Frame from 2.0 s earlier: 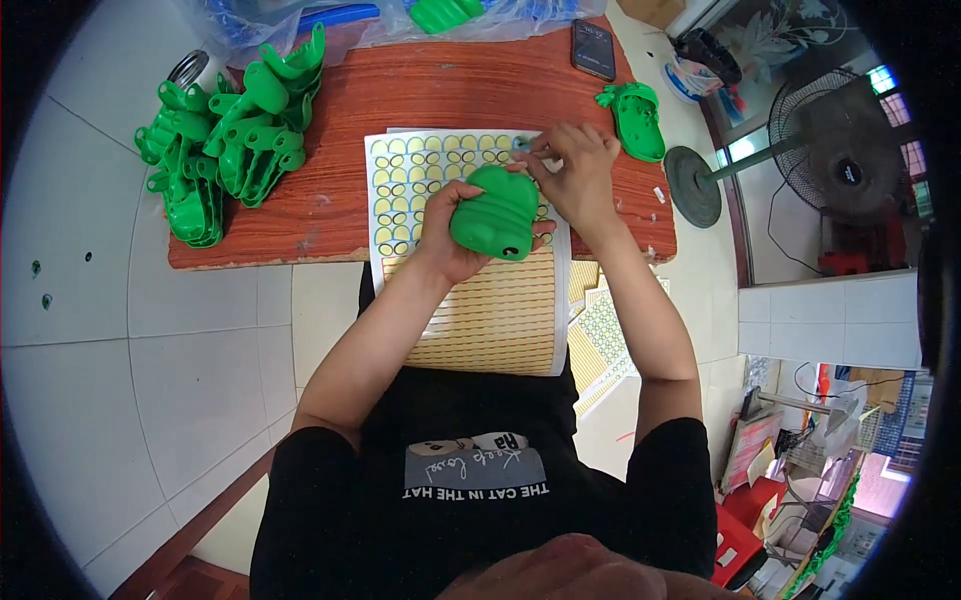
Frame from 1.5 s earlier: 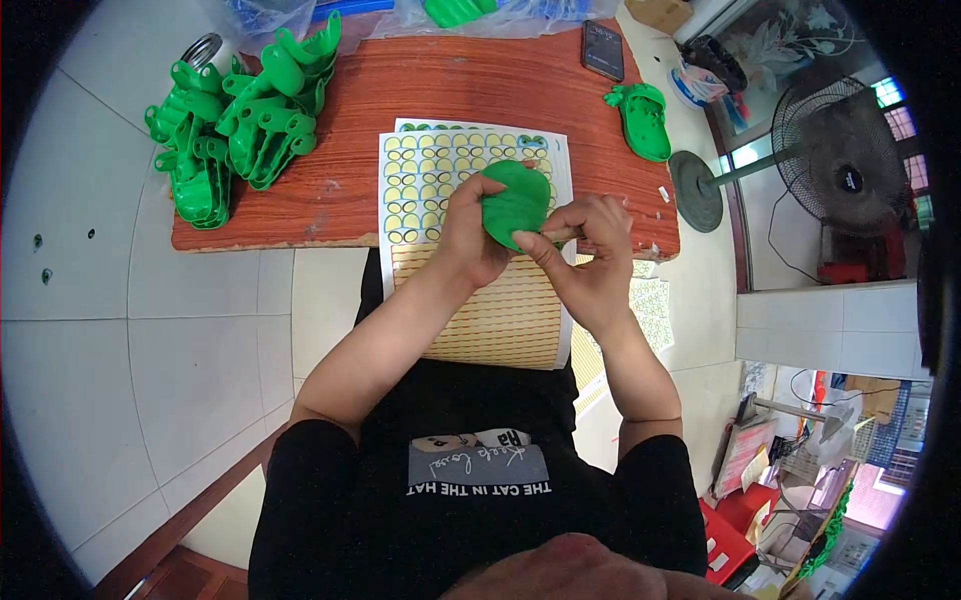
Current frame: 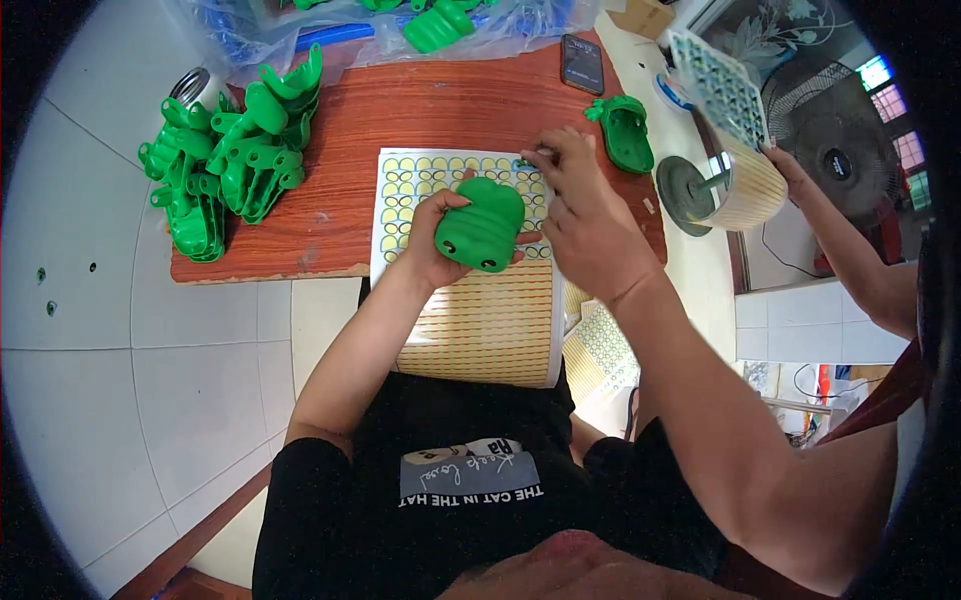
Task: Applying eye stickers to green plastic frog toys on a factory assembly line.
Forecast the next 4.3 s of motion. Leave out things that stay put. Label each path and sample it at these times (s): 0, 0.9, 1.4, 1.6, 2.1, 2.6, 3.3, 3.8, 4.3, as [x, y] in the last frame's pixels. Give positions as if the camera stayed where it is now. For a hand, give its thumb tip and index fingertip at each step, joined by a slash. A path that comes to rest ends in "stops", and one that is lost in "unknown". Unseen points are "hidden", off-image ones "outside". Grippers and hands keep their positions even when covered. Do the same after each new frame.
green plastic toy head: [480, 225] [484, 220] [337, 334] [311, 346] [351, 356] [387, 348] [284, 366] [526, 203] [530, 193]
mostly used yellow sticker sheet: [470, 270] [470, 270] [470, 270] [470, 270] [470, 270] [470, 270] [484, 256] [484, 264] [484, 264]
left hand: [468, 197]/[506, 180] [466, 200]/[495, 180] [299, 316]/[366, 264] [274, 336]/[333, 279] [323, 340]/[378, 292] [369, 334]/[422, 298] [273, 357]/[331, 313] [549, 259]/[551, 223] [552, 233]/[550, 193]
right hand: [543, 173]/[544, 168] [490, 156]/[474, 148] [492, 214]/[491, 209] [586, 275]/[577, 282] [653, 301]/[636, 329] [583, 253]/[592, 248] [556, 347]/[565, 343] [625, 207]/[627, 202] [557, 164]/[564, 159]

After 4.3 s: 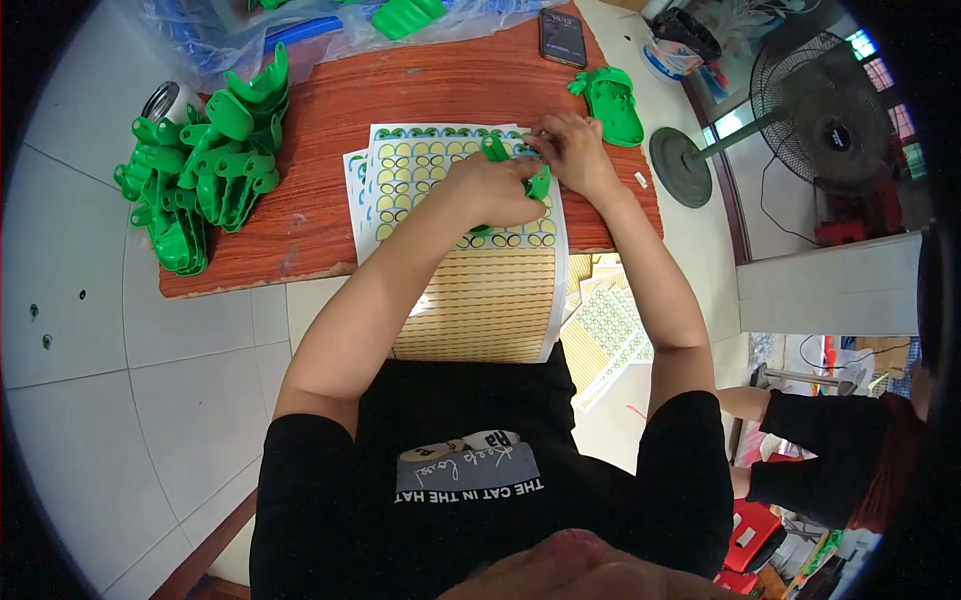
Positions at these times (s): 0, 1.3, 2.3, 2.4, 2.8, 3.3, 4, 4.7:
green plastic toy head: [510, 174] [512, 247] [529, 224] [534, 214] [517, 211] [517, 208] [527, 228] [447, 259]
small wooden-handled sticker knife: hidden [569, 209] [575, 148] [569, 144] [564, 143] [575, 165] [597, 216] [628, 252]
left hand: [537, 214]/[532, 172] [494, 181]/[559, 193] [517, 167]/[556, 182] [524, 159]/[566, 176] [513, 157]/[565, 176] [510, 156]/[561, 171] [503, 171]/[572, 186] [470, 240]/[493, 198]
right hand: [537, 141]/[544, 136] [543, 213]/[564, 206] [569, 151]/[578, 146] [560, 147]/[564, 141] [548, 148]/[555, 144] [539, 161]/[545, 151] [574, 213]/[595, 210] [578, 242]/[632, 195]

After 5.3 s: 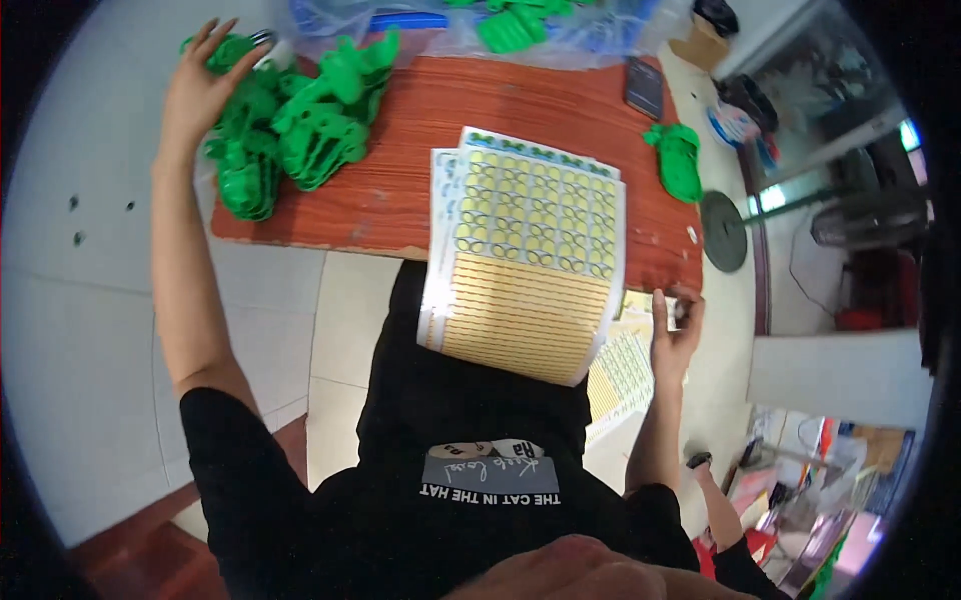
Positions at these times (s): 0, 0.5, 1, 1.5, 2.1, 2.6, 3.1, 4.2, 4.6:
green plastic toy head: [225, 57] [270, 64] stops
mostly used yellow sticker sheet: [529, 265] [529, 265] [529, 265] [520, 259] [620, 322] [622, 374] [620, 360] stops
small wooden-handled sticker knife: [677, 310] [610, 382] [632, 304] [650, 205] stops
left hand: [259, 53]/[232, 24] [594, 413]/[611, 366] outside/[537, 589] [422, 313]/[425, 297] [412, 289]/[405, 287] [461, 317]/[457, 283] [477, 314]/[481, 281] [475, 313]/[483, 283] [461, 308]/[468, 280]
right hand: [660, 300]/[674, 294] [618, 384]/[603, 381] [658, 234]/[660, 227] [577, 328]/[594, 332] [649, 387]/[648, 386] [615, 401]/[610, 404] [646, 586]/[618, 584] outside outside

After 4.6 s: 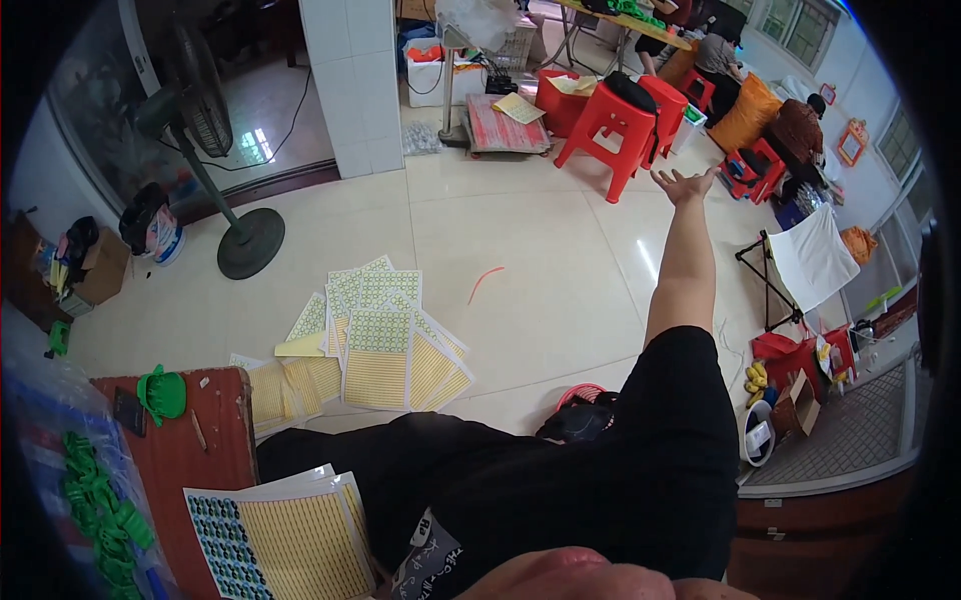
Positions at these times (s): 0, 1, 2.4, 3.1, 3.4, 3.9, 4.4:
full eye sticker sheet: [276, 546] [292, 542] [289, 520] stops
left hand: [367, 534]/[341, 532] [395, 553]/[380, 556] [430, 559]/[398, 555] [424, 568]/[400, 559] [425, 568]/[402, 559] [425, 568]/[402, 559] [335, 599]/[328, 581]
right hand: [725, 172]/[697, 181] [586, 180]/[569, 189] [451, 436]/[415, 456] [447, 439]/[416, 463] [448, 434]/[415, 463] [444, 437]/[414, 461] [212, 411]/[204, 409]

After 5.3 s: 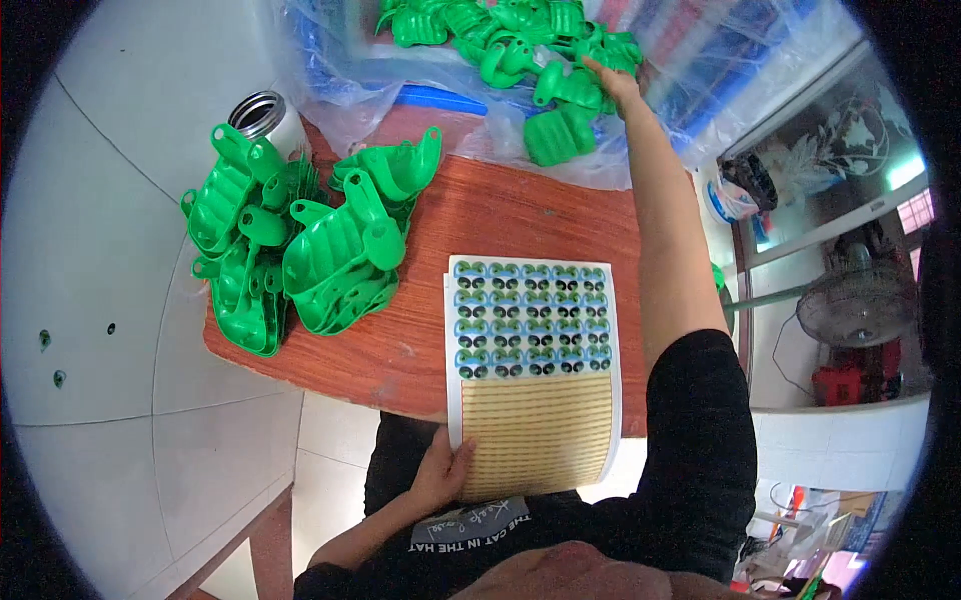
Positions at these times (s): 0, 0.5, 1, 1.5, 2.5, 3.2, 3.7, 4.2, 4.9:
green plastic toy head: [578, 87] [536, 111] [544, 219] [603, 267] [480, 443] [485, 444] stops
full eye sticker sheet: [533, 381] [528, 372] [523, 374] [527, 401] stops
green plastic toy shell: hidden hidden [548, 162] [572, 241] [561, 231] stops
tangled green plastic toy shells: [508, 57] [481, 66] [472, 167] [491, 189] stops
left hand: [476, 443]/[470, 417] [470, 441]/[462, 416] [467, 428]/[459, 412] [425, 437]/[400, 409] [441, 400]/[505, 392] [456, 404]/[505, 397] [457, 398]/[496, 391] stops
right hand: [587, 66]/[613, 66] [564, 116]/[569, 101] [572, 215]/[571, 194] [646, 276]/[629, 259] [527, 345]/[537, 341] stops

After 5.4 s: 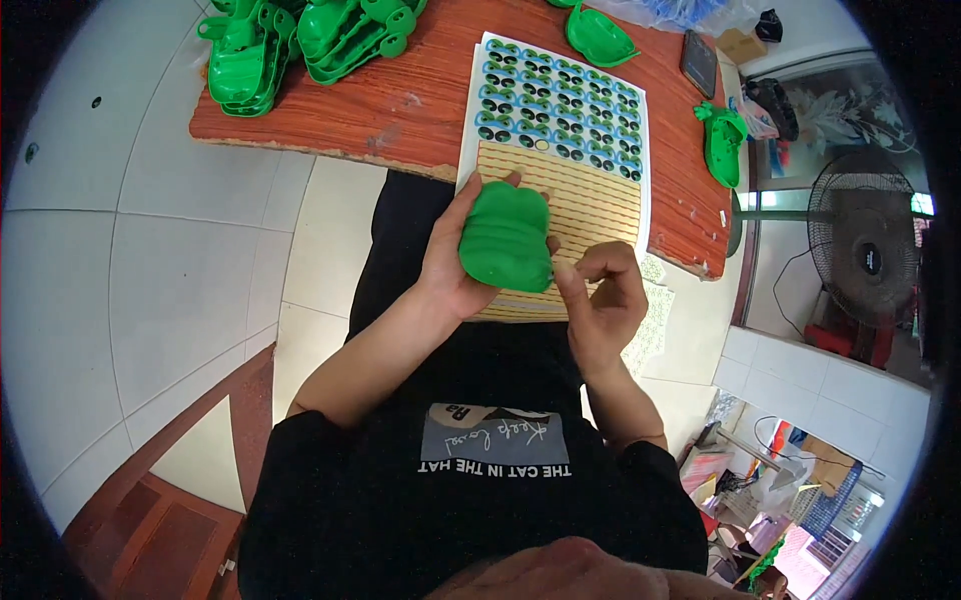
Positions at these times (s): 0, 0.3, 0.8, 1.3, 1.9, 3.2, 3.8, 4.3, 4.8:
small wooden-handled sticker knife: [580, 271] [574, 279] hidden hidden [548, 255] hidden [569, 212] [564, 204] hidden
right hand: [558, 265]/[582, 264] [543, 275]/[571, 274] [564, 140]/[572, 136] [538, 141]/[551, 139] [515, 266]/[543, 252] [563, 137]/[579, 138] [539, 220]/[563, 209] [542, 209]/[562, 199] [544, 122]/[550, 114]

